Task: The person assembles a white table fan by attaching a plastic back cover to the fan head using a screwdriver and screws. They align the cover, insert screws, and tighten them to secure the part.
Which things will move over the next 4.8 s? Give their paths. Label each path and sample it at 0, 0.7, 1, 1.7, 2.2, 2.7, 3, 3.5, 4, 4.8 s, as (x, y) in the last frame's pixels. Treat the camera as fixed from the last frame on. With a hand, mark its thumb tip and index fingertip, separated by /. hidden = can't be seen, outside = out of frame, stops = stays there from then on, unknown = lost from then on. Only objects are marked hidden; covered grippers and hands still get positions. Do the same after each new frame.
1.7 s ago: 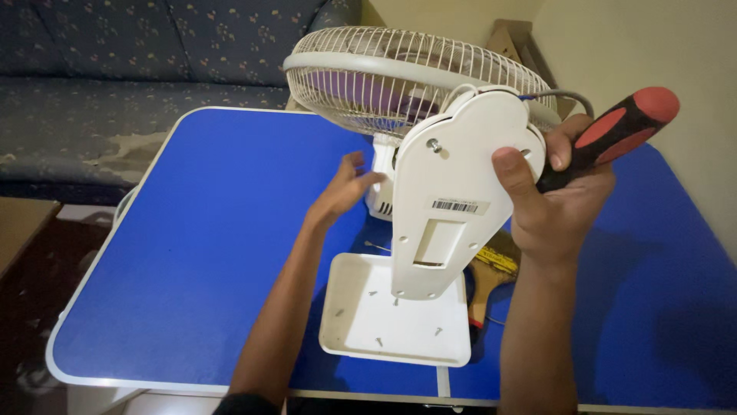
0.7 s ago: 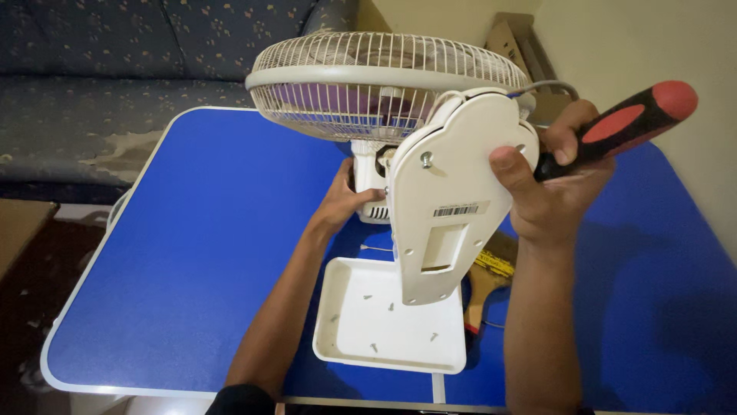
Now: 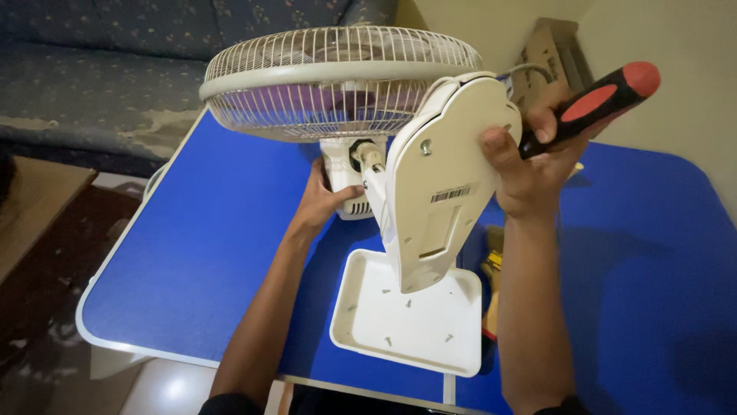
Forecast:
white table fan: (374, 133) (354, 130) (354, 130) (354, 110) (365, 123) (362, 123) (361, 125) (368, 122) (367, 121) (370, 116)
red and black screwdriver: (562, 124) (543, 98) (552, 101) (553, 105) (555, 112) (558, 124) (547, 122) (553, 114) (544, 126) (543, 185)
small silver screw: (426, 148) (426, 148) (426, 148) (426, 148) (426, 148) (426, 148) (426, 148) (426, 148) (426, 148) (461, 136)
left hand: (360, 191)/(335, 155) (350, 188)/(314, 157) (352, 190)/(313, 157) (409, 185)/(385, 133) (450, 168)/(445, 110) (446, 166)/(437, 111) (437, 162)/(426, 110) (444, 160)/(437, 107) (450, 160)/(451, 106) (453, 167)/(461, 111)
right hand: (487, 138)/(539, 141) (479, 114)/(522, 120) (491, 112)/(529, 121) (498, 113)/(531, 125) (502, 113)/(532, 128) (511, 103)/(529, 129) (499, 97)/(520, 126) (505, 89)/(527, 117) (507, 95)/(514, 121) (462, 154)/(502, 158)

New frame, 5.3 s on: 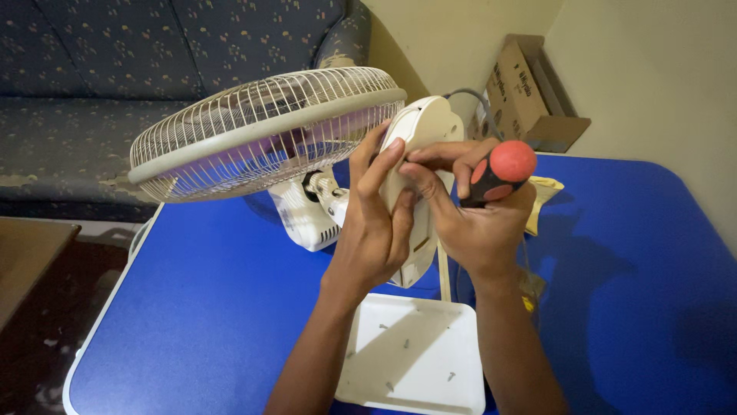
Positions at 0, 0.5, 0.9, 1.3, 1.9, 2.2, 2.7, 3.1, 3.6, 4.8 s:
red and black screwdriver: (484, 187) (485, 197) (489, 195) (485, 195) (491, 185) (494, 187) (567, 212) (628, 238) (611, 257) (611, 258)
right hand: (413, 168)/(460, 183) (419, 169)/(464, 183) (419, 171)/(465, 184) (418, 176)/(462, 187) (423, 176)/(462, 185) (430, 178)/(466, 184) (583, 222)/(604, 194) (652, 265)/(679, 241) (614, 279)/(651, 260) (608, 285)/(650, 262)

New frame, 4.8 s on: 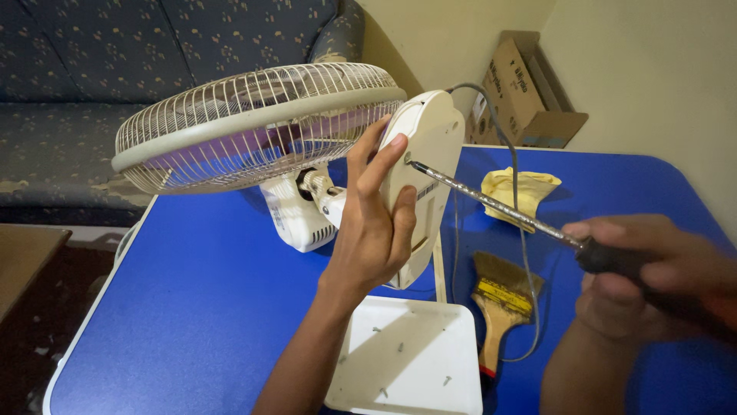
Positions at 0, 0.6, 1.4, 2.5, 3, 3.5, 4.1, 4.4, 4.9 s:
red and black screwdriver: (606, 258) (600, 263) (608, 256) (609, 238) (609, 238) (598, 232) (602, 229) (614, 228) (600, 223)
small silver screw: (409, 160) (409, 158) (417, 162) (410, 157) (411, 154) (411, 161) (419, 168) (428, 165) (421, 156)
left hand: (409, 189)/(394, 146) (410, 190)/(396, 147) (416, 190)/(403, 145) (411, 188)/(396, 145) (412, 188)/(401, 145) (405, 188)/(396, 145) (412, 189)/(407, 140) (415, 186)/(410, 138) (410, 183)/(405, 134)
right hand: (603, 286)/(646, 262) (623, 287)/(626, 242) (631, 265)/(644, 233) (597, 241)/(639, 217) (658, 279)/(686, 258) (707, 279)/(710, 259) outside/(723, 261) outside/(736, 244) (717, 288)/(731, 242)

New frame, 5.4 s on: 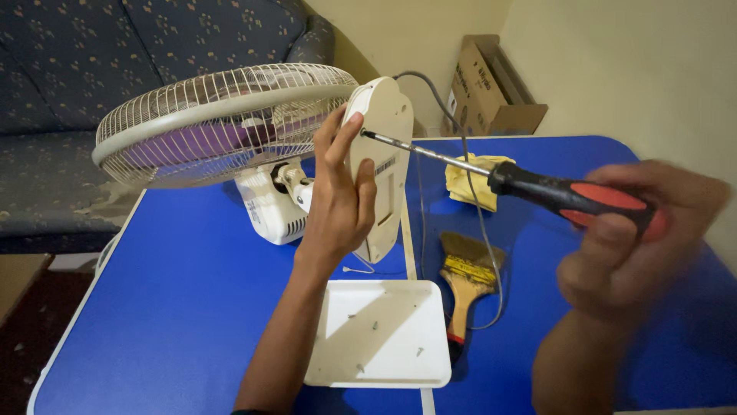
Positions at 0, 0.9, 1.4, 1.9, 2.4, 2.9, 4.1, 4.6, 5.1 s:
red and black screwdriver: (518, 183) (512, 173) (513, 152) (508, 172) (505, 172) (503, 167) (501, 172) (518, 165) (515, 166)
left hand: (368, 163)/(355, 116) (365, 163)/(351, 118) (365, 163)/(354, 117) (367, 162)/(355, 116) (361, 161)/(347, 113) (359, 160)/(344, 113) (356, 157)/(338, 114) (370, 165)/(357, 117) (369, 166)/(356, 118)
right hand: (609, 224)/(623, 188) (599, 199)/(609, 172) (615, 160)/(592, 171) (596, 163)/(593, 170) (566, 185)/(587, 163) (569, 170)/(576, 173) (558, 199)/(593, 174) (584, 167)/(596, 173) (570, 194)/(590, 171)

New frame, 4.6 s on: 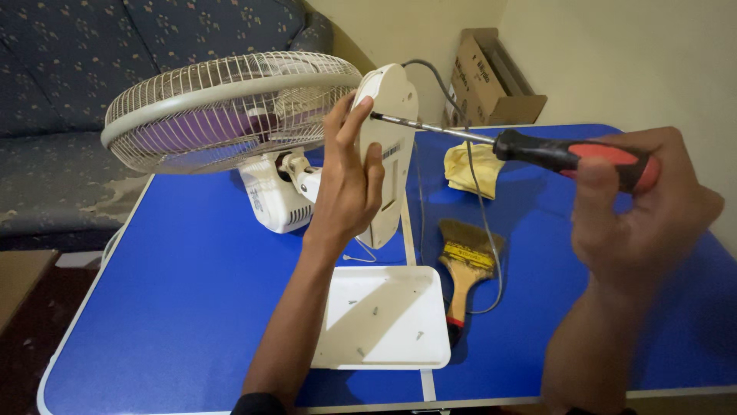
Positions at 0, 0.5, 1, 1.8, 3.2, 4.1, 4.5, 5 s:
red and black screwdriver: (521, 148) (517, 146) (514, 160) (520, 156) (506, 162) (506, 185) (502, 185) (505, 171)
small silver screw: (372, 114) (369, 117) (368, 115) (377, 122) (351, 115) (361, 118) stops
left hand: (375, 149)/(363, 100) (374, 151)/(363, 101) (375, 147)/(361, 105) (382, 157)/(372, 109) (360, 150)/(343, 108) (366, 153)/(354, 110) stops
right hand: (585, 147)/(596, 155) (571, 172)/(591, 150) (555, 179)/(587, 150) (597, 168)/(610, 164) (601, 186)/(582, 172) (554, 216)/(588, 195) (560, 211)/(588, 208) (545, 201)/(581, 182)

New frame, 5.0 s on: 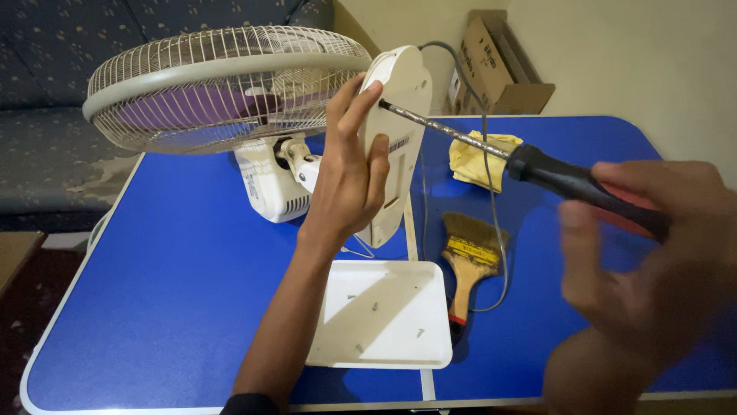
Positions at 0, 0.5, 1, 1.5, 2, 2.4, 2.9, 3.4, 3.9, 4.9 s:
white table fan: (276, 119) (278, 118) (279, 119) (280, 121) (281, 120) (281, 122) (281, 122) (270, 121) (260, 122) (285, 126)
red and black screwdriver: (536, 167) (534, 176) (531, 174) (543, 162) (551, 180) (442, 226) (422, 246) (417, 263) (422, 290) (422, 290)
small silver screw: (381, 103) (383, 102) (379, 103) (386, 105) (345, 93) stops
left hand: (382, 139)/(369, 91) (382, 140)/(372, 93) (377, 140)/(368, 95) (385, 143)/(373, 95) (379, 145)/(367, 99) (353, 136)/(326, 89) (348, 135)/(322, 86) (340, 130)/(313, 84) (321, 128)/(297, 81) (334, 230)/(287, 187)
right hand: (578, 203)/(621, 184) (562, 218)/(623, 190) (565, 210)/(621, 187) (596, 192)/(628, 172) (592, 137)/(587, 155) (430, 191)/(451, 210) (409, 218)/(421, 210) (395, 237)/(406, 217) (365, 244)/(365, 185) (358, 238)/(363, 186)

